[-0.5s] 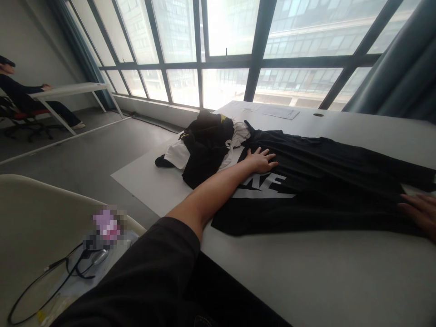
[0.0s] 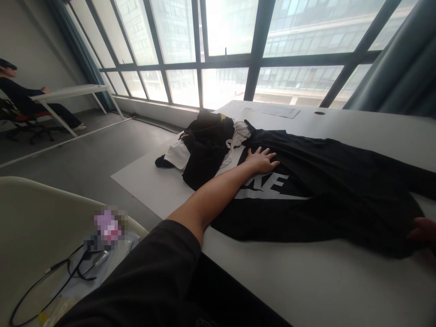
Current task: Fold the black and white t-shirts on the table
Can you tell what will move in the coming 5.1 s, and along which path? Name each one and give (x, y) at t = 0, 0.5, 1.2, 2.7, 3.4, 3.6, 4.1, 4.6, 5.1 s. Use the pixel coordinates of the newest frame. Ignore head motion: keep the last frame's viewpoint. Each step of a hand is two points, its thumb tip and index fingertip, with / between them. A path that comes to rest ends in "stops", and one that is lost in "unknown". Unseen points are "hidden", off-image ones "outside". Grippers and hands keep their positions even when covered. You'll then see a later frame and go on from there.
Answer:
black Nike t-shirt: (320, 191) (318, 197) (316, 201) (295, 208) (310, 215) (332, 225) (338, 230) (332, 227) (326, 213)

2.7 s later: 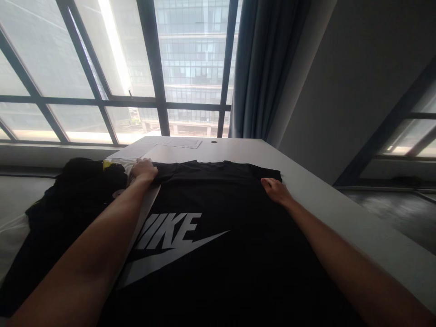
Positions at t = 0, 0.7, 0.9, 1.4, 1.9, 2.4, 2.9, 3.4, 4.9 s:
black Nike t-shirt: (208, 241) (220, 242) (236, 243) (239, 248) (232, 251) (225, 238) (225, 236) (228, 248) (242, 248)
left hand: (156, 168)/(147, 164) (195, 158)/(194, 155) (210, 155)/(207, 146) (208, 200)/(207, 186) (200, 216)/(195, 200) (192, 202)/(193, 198) (194, 210)/(195, 197) (186, 202)/(192, 200) (193, 214)/(198, 205)
right hand: (262, 179)/(260, 180) (259, 181)/(258, 182) (259, 181)/(258, 182) (256, 184)/(258, 181) (224, 180)/(226, 172) (201, 171)/(210, 171) (201, 171)/(207, 167) (194, 194)/(205, 197) (209, 306)/(209, 294)

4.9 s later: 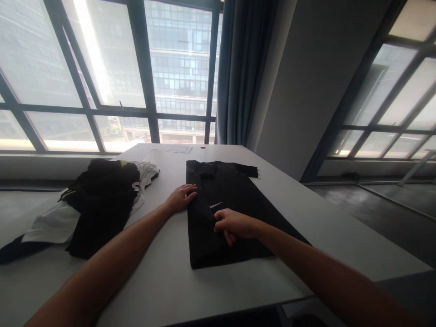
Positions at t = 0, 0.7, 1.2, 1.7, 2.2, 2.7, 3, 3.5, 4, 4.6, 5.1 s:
black Nike t-shirt: (230, 207) (227, 215) (226, 216) (230, 218) (228, 213) (224, 218) (226, 221) (219, 211) (212, 193) (209, 190) (211, 192)
left hand: (197, 194)/(199, 189) (201, 205)/(201, 190) (202, 204)/(202, 191) (202, 202)/(203, 192) (202, 203)/(203, 192) (202, 203)/(203, 192) (202, 202)/(202, 192) (196, 191)/(194, 192) (192, 194)/(193, 187) (205, 215)/(205, 214) (208, 205)/(209, 207)
right hand: (214, 232)/(213, 226) (210, 182)/(211, 181) (215, 176)/(215, 174) (252, 175)/(259, 176) (238, 157)/(240, 156) (215, 179)/(213, 173) (224, 195)/(226, 188) (236, 201)/(230, 192) (226, 191)/(227, 183) (226, 203)/(219, 197) (225, 198)/(221, 194)

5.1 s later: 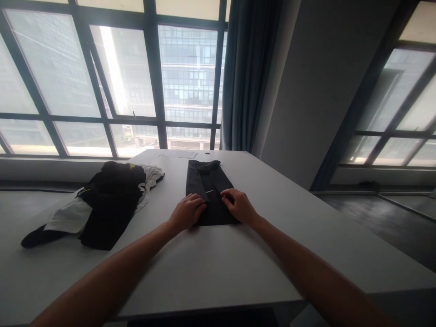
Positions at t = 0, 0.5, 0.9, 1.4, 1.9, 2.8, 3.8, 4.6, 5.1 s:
black Nike t-shirt: (210, 193) (211, 195) (209, 194) (209, 197) (209, 191) (207, 213) (205, 214) (208, 202) (207, 196)
left hand: (206, 205)/(208, 207) (197, 228)/(201, 216) (191, 229)/(196, 223) (185, 236)/(193, 221) (188, 206)/(187, 209) (188, 200)/(184, 201) (179, 226)/(187, 208) (181, 220)/(187, 211) (185, 205)/(180, 206)
right hand: (223, 199)/(219, 196) (231, 208)/(230, 207) (228, 214)/(225, 215) (235, 228)/(230, 214) (240, 206)/(236, 209) (226, 196)/(226, 194) (231, 210)/(225, 207) (243, 223)/(232, 212) (239, 194)/(241, 197)

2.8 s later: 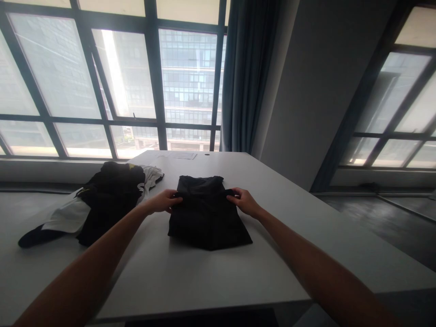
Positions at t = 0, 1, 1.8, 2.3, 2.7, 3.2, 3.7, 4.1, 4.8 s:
black Nike t-shirt: (206, 213) (205, 214) (208, 202) (206, 196) (204, 217) (200, 223) (206, 217) (210, 220) (207, 209)
left hand: (187, 200)/(184, 201) (178, 226)/(186, 208) (180, 220)/(186, 211) (184, 204)/(180, 205) (184, 190)/(181, 191) (170, 211)/(163, 197) (201, 216)/(195, 202) (213, 223)/(213, 208) (194, 195)/(191, 192)
right hand: (225, 196)/(226, 194) (230, 210)/(225, 207) (242, 223)/(232, 213) (239, 194)/(241, 197) (229, 190)/(229, 186) (220, 201)/(220, 192) (214, 213)/(218, 203) (205, 212)/(206, 202) (218, 196)/(221, 189)

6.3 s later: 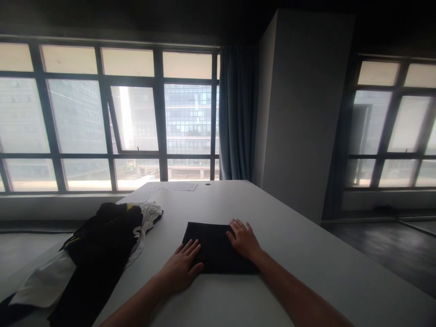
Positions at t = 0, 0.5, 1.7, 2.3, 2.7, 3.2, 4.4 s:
black Nike t-shirt: (215, 248) (211, 242) (265, 217) (266, 209) stops
black t-shirt with yellow print: (102, 250) (102, 250) (102, 250) (99, 239) (99, 235) (186, 208) (204, 247)
left hand: (204, 263)/(203, 244) (197, 260)/(192, 242) (189, 251)/(185, 242) (145, 218)/(137, 213) (135, 212)/(132, 209) (185, 180)/(184, 177) (186, 223)/(185, 215)
right hand: (227, 232)/(228, 223) (206, 259)/(207, 239) (266, 228)/(270, 225) (269, 223)/(273, 218) (268, 227)/(270, 225) (221, 221)/(220, 210) (242, 218)/(243, 217)

